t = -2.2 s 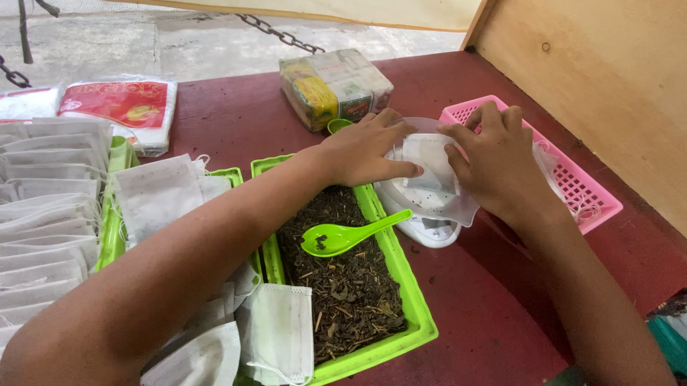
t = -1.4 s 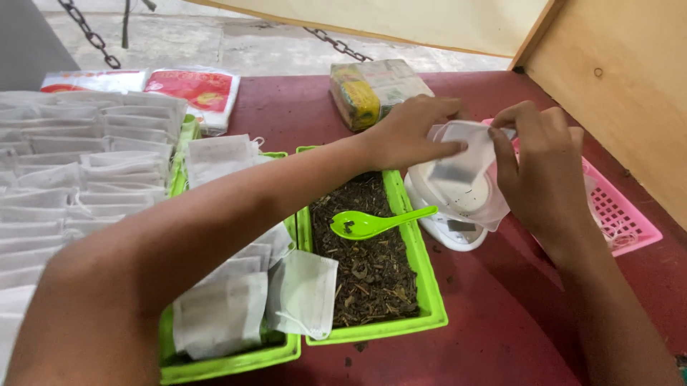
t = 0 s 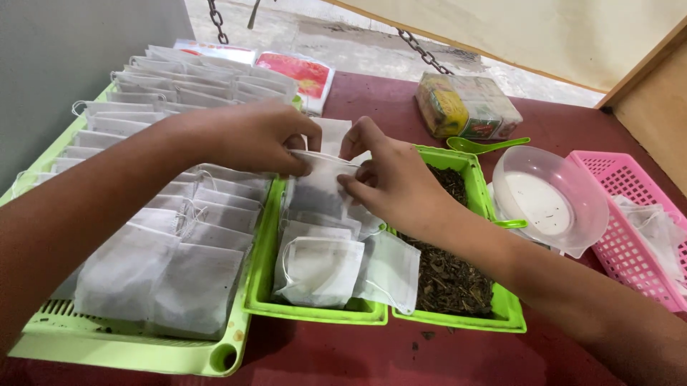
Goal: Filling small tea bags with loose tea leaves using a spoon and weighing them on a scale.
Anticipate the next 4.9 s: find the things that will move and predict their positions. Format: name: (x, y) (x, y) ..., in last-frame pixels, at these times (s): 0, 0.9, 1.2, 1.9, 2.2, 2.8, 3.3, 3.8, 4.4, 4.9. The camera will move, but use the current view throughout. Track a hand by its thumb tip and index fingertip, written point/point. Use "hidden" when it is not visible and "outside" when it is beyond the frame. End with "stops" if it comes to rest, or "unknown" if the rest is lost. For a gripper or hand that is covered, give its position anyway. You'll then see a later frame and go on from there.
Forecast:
filled white tea bag: (322, 188) (333, 151) stops
white drawstring tea bag: hidden hidden hidden hidden (651, 202) (648, 189) (641, 196) (672, 169) (535, 159) (437, 158)
left hand: (303, 170)/(298, 167) (347, 170)/(352, 138) (467, 176)/(480, 146) (643, 203)/(627, 218) (665, 210)/(630, 210) (632, 163)/(633, 155) (626, 165)/(623, 160) (601, 149)/(598, 132) (542, 168)/(531, 142) (427, 165)/(426, 154)
right hand: (341, 178)/(350, 159) (564, 137)/(581, 131) (664, 192)/(639, 188) (672, 220)/(678, 209) (663, 201)/(686, 198) outside (685, 192)/(671, 185) outside (579, 153)/(583, 152) (487, 168)/(484, 161)

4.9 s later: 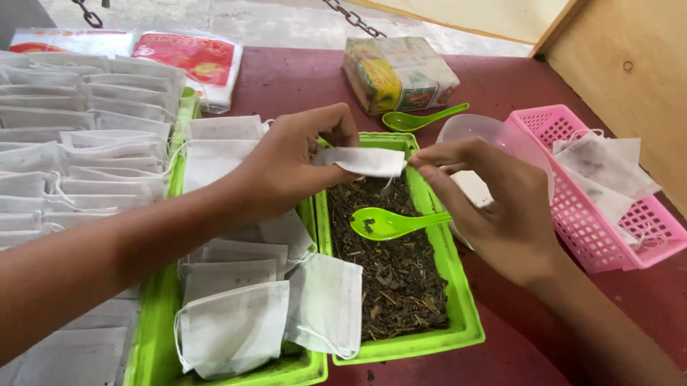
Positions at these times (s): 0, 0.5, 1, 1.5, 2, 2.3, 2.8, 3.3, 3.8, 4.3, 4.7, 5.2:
white drawstring tea bag: (363, 162) (382, 186) (393, 200) (407, 179) (407, 192) (403, 208) (397, 212) (399, 207) (388, 191) (387, 189) (380, 177) (382, 189)
green plastic spoon: (395, 224) (395, 224) (395, 224) (395, 224) (395, 224) (395, 224) (395, 224) (395, 224) (395, 224) (429, 206) (459, 190) (454, 195)
left hand: (354, 170)/(349, 157) (356, 189)/(383, 173) (393, 201)/(401, 175) (408, 225)/(421, 136) (388, 226)/(415, 140) (401, 248)/(422, 156) (386, 242)/(420, 177) (402, 239)/(431, 162) (392, 208)/(398, 162) (391, 205)/(392, 164) (379, 192)/(389, 139) (381, 212)/(394, 155)
right hand: (424, 168)/(419, 160) (423, 198)/(409, 187) (426, 208)/(415, 212) (434, 197)/(432, 197) (430, 202)/(429, 208) (420, 219)/(421, 200) (421, 216)/(422, 218) (418, 217)/(419, 208) (425, 210)/(435, 193) (436, 191)/(432, 170) (426, 197)/(419, 170) (420, 203)/(411, 179)

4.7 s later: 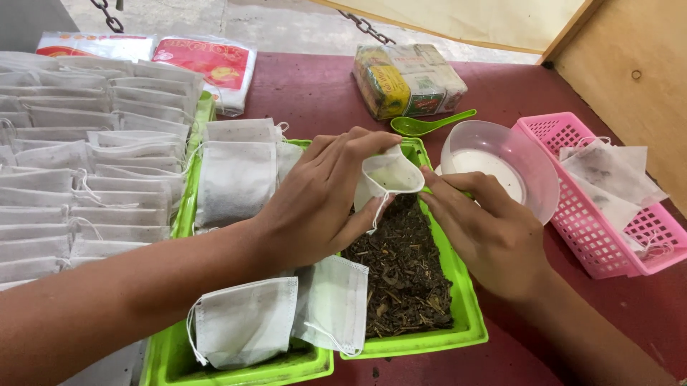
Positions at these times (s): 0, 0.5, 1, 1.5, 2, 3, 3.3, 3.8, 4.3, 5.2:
white drawstring tea bag: (386, 180) (388, 192) (384, 186) (377, 184) (374, 181) (394, 260) (390, 261) (317, 255) (386, 159) (374, 198)
green plastic spoon: (464, 194) (459, 199) (454, 204) (411, 244) (376, 235) (436, 200) (433, 196) (389, 222) (393, 275) (400, 239)
flat white tea bag: (333, 303) (333, 303) (333, 303) (333, 303) (333, 303) (333, 303) (288, 316) (269, 308) (281, 316) (281, 316)
left hand: (385, 195)/(396, 144) (387, 214)/(400, 160) (376, 207)/(396, 159) (364, 213)/(391, 151) (362, 209)/(384, 148) (391, 264)/(379, 251) (392, 243)/(370, 257) (339, 242)/(294, 266) (387, 181)/(402, 159) (367, 225)/(386, 160)
right hand: (431, 200)/(424, 174) (425, 206)/(416, 183) (441, 219)/(414, 200) (448, 234)/(435, 213) (430, 232)/(409, 212) (480, 178)/(471, 183) (480, 175)/(471, 180) (440, 212)/(428, 193) (430, 255)/(412, 251) (442, 224)/(420, 218)

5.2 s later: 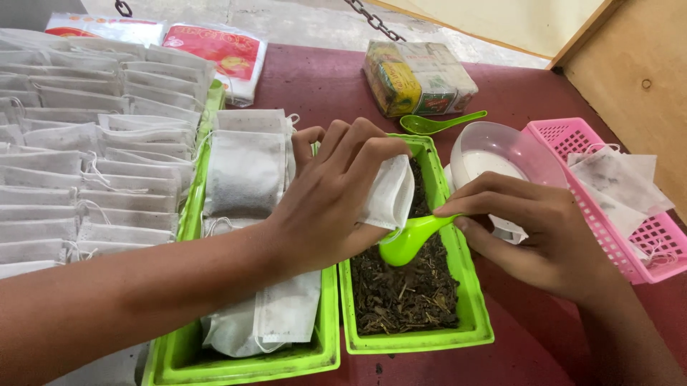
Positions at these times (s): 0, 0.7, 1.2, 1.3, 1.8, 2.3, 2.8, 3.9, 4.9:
white drawstring tea bag: (389, 193) (396, 205) (408, 216) (408, 214) (396, 196) (396, 192) stops
green plastic spoon: (415, 235) (416, 247) (416, 247) (416, 247) (437, 237) (422, 216) (422, 238) (439, 250) (464, 209)
left hand: (379, 219)/(404, 155) (400, 226)/(411, 174) (399, 246)/(422, 187) (400, 245)/(417, 186) (400, 233)/(407, 168) (399, 225)/(404, 164) (397, 224)/(404, 163) (390, 218)/(403, 154) (389, 216)/(404, 162)
right hand: (456, 222)/(434, 214) (429, 239)/(406, 218) (425, 230)/(425, 217) (427, 227)/(423, 215) (453, 239)/(438, 209) (466, 222)/(439, 199) (454, 227)/(434, 222) (451, 248)/(436, 238) (519, 172)/(498, 180)

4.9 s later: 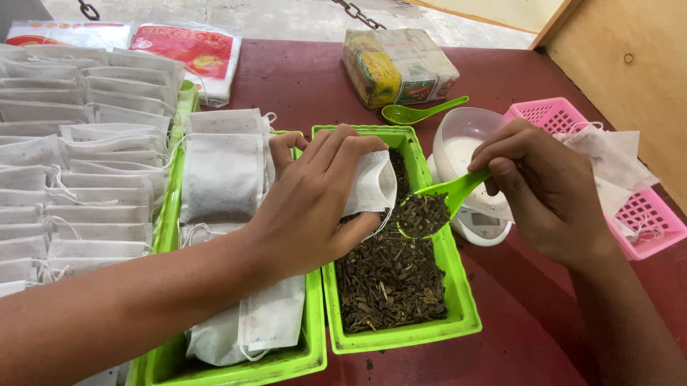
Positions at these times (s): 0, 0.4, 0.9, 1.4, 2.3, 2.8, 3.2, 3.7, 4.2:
white drawstring tea bag: (371, 183) (370, 184) (375, 203) (372, 201) (367, 205) (353, 170) (382, 169) (443, 164) (416, 152)
green plastic spoon: (442, 202) (447, 200) (444, 204) (460, 187) (403, 205) (422, 168) (403, 217) stops
left hand: (369, 212)/(380, 156) (369, 212)/(382, 155) (375, 231)/(392, 179) (382, 232)/(388, 176) (380, 233)/(399, 184) (348, 187)/(385, 158) (384, 169)/(410, 136) (409, 222)/(408, 195) (397, 203)/(401, 151)
right hand: (497, 159)/(477, 168) (503, 152)/(486, 165) (499, 159)/(482, 170) (528, 138)/(505, 151) (433, 235)/(451, 241) (443, 181)/(466, 204) (416, 203)/(420, 194) (426, 211)/(440, 156) (425, 194)/(439, 192)

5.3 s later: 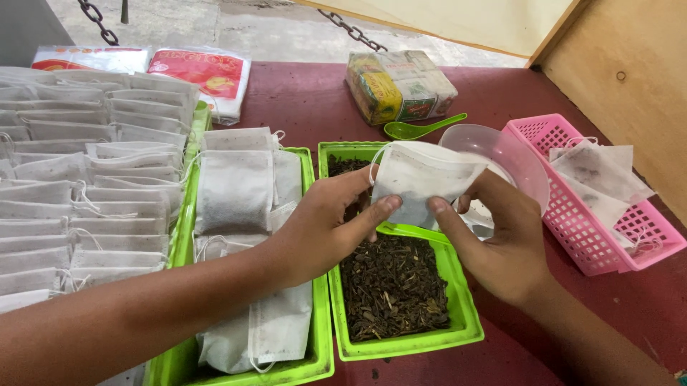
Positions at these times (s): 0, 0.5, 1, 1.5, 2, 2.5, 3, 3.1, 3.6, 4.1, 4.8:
white drawstring tea bag: (422, 184) (403, 195) (401, 205) (399, 208) (412, 188) (408, 208) (405, 184) (407, 185) (427, 178) (428, 165) (417, 170)
left hand: (396, 204)/(406, 192) (408, 218)/(404, 200) (403, 223)/(395, 217) (403, 225)/(397, 218) (404, 207)/(402, 195) (398, 212)/(403, 195) (395, 195)/(400, 168) (400, 199)/(403, 165) (406, 224)/(387, 193) (402, 211)/(391, 195) (405, 215)/(400, 190)
right hand: (438, 200)/(467, 215) (425, 213)/(447, 224) (416, 220)/(427, 210) (416, 221)/(442, 237) (432, 203)/(452, 216) (420, 218)/(425, 211) (436, 193)/(445, 204) (440, 191)/(450, 207) (451, 190)/(472, 198) (456, 189)/(471, 200) (428, 213)/(446, 192)

